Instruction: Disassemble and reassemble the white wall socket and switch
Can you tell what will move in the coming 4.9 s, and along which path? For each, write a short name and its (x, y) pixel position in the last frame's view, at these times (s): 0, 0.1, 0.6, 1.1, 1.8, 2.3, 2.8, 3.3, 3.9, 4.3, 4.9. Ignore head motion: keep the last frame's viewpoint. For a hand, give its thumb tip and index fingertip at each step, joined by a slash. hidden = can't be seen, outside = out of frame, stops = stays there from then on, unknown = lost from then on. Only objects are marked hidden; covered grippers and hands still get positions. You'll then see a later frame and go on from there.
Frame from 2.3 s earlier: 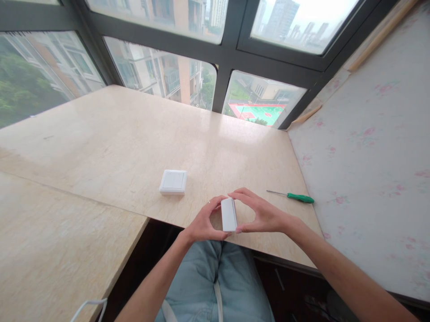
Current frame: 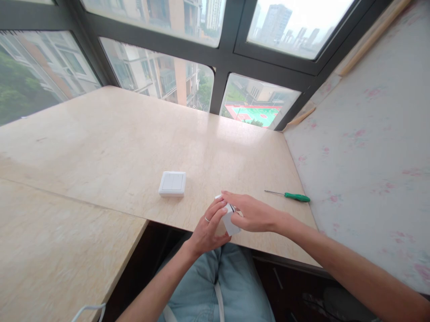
white wall socket body: (230, 220) (230, 220) (227, 221) (225, 219) (222, 212) (222, 214) (224, 217) (224, 217) stops
left hand: (230, 231)/(228, 211) (230, 231)/(228, 211) (229, 229)/(226, 210) (227, 226)/(223, 206) (226, 223)/(211, 199) (228, 228)/(214, 199) (229, 228)/(220, 200) stops
right hand: (232, 213)/(216, 205) (232, 213)/(217, 204) (227, 213)/(213, 203) (224, 211)/(212, 207) (223, 208)/(215, 204) (229, 220)/(216, 203) (234, 224)/(225, 212) (229, 221)/(225, 212) (227, 220)/(222, 209) (229, 219)/(223, 210) (221, 216)/(221, 208)

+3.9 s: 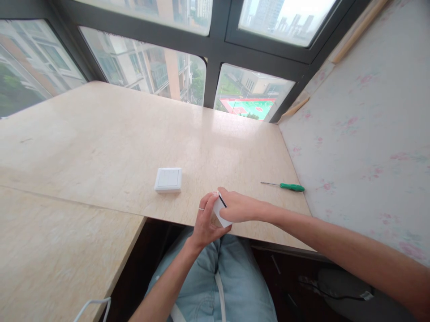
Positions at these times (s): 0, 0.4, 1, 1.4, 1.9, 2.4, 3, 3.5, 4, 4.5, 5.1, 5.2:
white socket cover frame: (224, 200) (225, 201) (225, 201) (228, 206) (227, 205) (226, 206) (228, 207) (230, 208) (229, 209) (233, 209) stops
left hand: (229, 219)/(218, 195) (230, 220)/(220, 196) (228, 218)/(217, 196) (227, 223)/(217, 196) (231, 221)/(215, 192) (230, 223)/(211, 187) (231, 225)/(218, 190) (231, 226)/(220, 191) (230, 227)/(223, 196) stops
right hand: (224, 213)/(218, 203) (226, 211)/(220, 203) (218, 209)/(217, 201) (220, 211)/(215, 195) (223, 228)/(215, 197) (223, 226)/(212, 198) (222, 224)/(216, 198) (224, 225)/(216, 197) (225, 226)/(221, 203) (224, 219)/(224, 201) (221, 209)/(225, 196) (222, 207)/(226, 196)

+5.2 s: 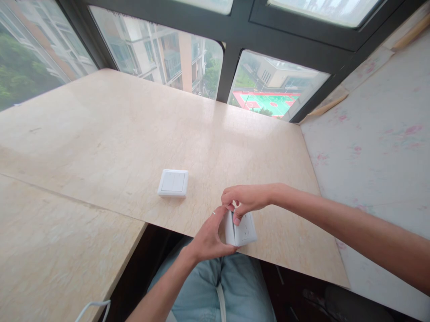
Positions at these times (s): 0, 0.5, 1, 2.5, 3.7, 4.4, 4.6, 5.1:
white wall socket body: (239, 229) (239, 229) (234, 228) (239, 230) (242, 229) (236, 224) (233, 224) (229, 213)
white socket cover frame: (245, 227) (245, 228) (242, 225) (242, 219) (244, 220) (243, 218) (242, 220) (237, 210)
left hand: (235, 246)/(236, 211) (233, 248)/(238, 208) (234, 242)/(233, 208) (250, 237)/(237, 210) (247, 234)/(235, 211) (245, 243)/(224, 207) (244, 236)/(224, 199) (244, 226)/(227, 200)
right hand: (232, 224)/(237, 211) (235, 218)/(239, 211) (234, 214)/(230, 216) (246, 229)/(234, 216) (248, 229)/(234, 218) (234, 225)/(223, 206) (240, 230)/(222, 204) (240, 213)/(226, 197)

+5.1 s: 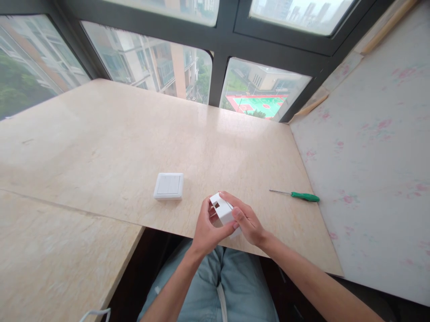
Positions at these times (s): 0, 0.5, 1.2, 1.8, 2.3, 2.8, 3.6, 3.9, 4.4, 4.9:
white wall socket body: (223, 211) (227, 209) (228, 207) (231, 215) (233, 219) (222, 215) (198, 210) (183, 212) (158, 214) (141, 212)
white socket cover frame: (231, 207) (235, 208) (236, 206) (239, 212) (241, 215) (243, 196) (234, 195) (227, 196) (215, 194) (198, 193)
left hand: (238, 222)/(222, 198) (240, 217)/(224, 196) (241, 217)/(223, 196) (241, 229)/(222, 202) (239, 234)/(223, 203) (234, 227)/(211, 199) (193, 209)/(203, 191) (177, 212)/(193, 191) (153, 217)/(170, 190) (138, 215)/(155, 186)
right hand: (233, 210)/(220, 196) (239, 204)/(223, 197) (240, 204)/(227, 193) (243, 223)/(227, 205) (244, 227)/(228, 217) (250, 199)/(241, 191) (242, 186)/(240, 181) (235, 187)/(233, 181) (222, 191)/(221, 177) (203, 194)/(198, 180)

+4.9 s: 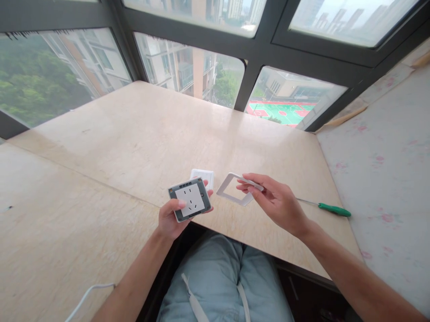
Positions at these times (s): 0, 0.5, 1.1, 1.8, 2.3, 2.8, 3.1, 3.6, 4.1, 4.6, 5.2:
white wall socket body: (189, 199) (174, 186) (169, 181) (166, 184) (174, 189) (183, 189) stops
white socket cover frame: (239, 189) (225, 162) (202, 151) (187, 155) stops
white wall switch body: (203, 179) (203, 179) (203, 179) (203, 179) (203, 184) (221, 189) (226, 198) (230, 207) (227, 215) (229, 215) (233, 223)
white switch cover frame: (203, 178) (203, 178) (203, 178) (203, 178) (203, 182) (225, 185) (231, 193) (235, 201) (234, 209) (235, 210) (241, 221)
left hand: (186, 202)/(197, 179) (171, 182)/(180, 172) (154, 172)/(174, 169) (153, 171)/(176, 171) (164, 179)/(169, 183) (182, 184)/(175, 176) (186, 189)/(173, 176) (221, 218)/(205, 184) (235, 237)/(222, 193) (229, 231)/(224, 194) (238, 244)/(229, 198)
right hand: (248, 189)/(242, 177) (225, 154)/(227, 148) (197, 136)/(200, 135) (186, 152)/(186, 152) (206, 198)/(198, 171) (225, 203)/(220, 172) (234, 214)/(223, 177) (236, 225)/(225, 183) (231, 238)/(224, 191) (234, 238)/(227, 195) (243, 249)/(236, 199)

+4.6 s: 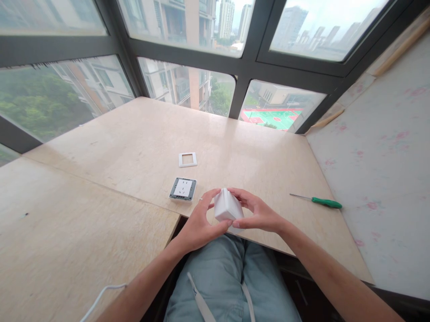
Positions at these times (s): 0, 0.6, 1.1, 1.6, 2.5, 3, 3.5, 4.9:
white wall switch body: (227, 207) (231, 212) (234, 218) (232, 212) (223, 215) (243, 203) (256, 201) (256, 204)
white switch cover frame: (233, 203) (239, 211) (242, 217) (242, 179) (210, 169) stops
left hand: (228, 222)/(223, 190) (237, 232)/(227, 192) (233, 235)/(232, 197) (231, 232)/(225, 195) (224, 234)/(225, 198) (250, 217)/(232, 189) (251, 216)/(245, 190) (253, 213)/(248, 191)
right hand: (233, 227)/(225, 191) (241, 236)/(233, 193) (242, 239)/(232, 196) (236, 186)/(238, 166) (230, 187)/(228, 181) (272, 212)/(266, 210) (279, 212)/(270, 212) (283, 213)/(278, 215)

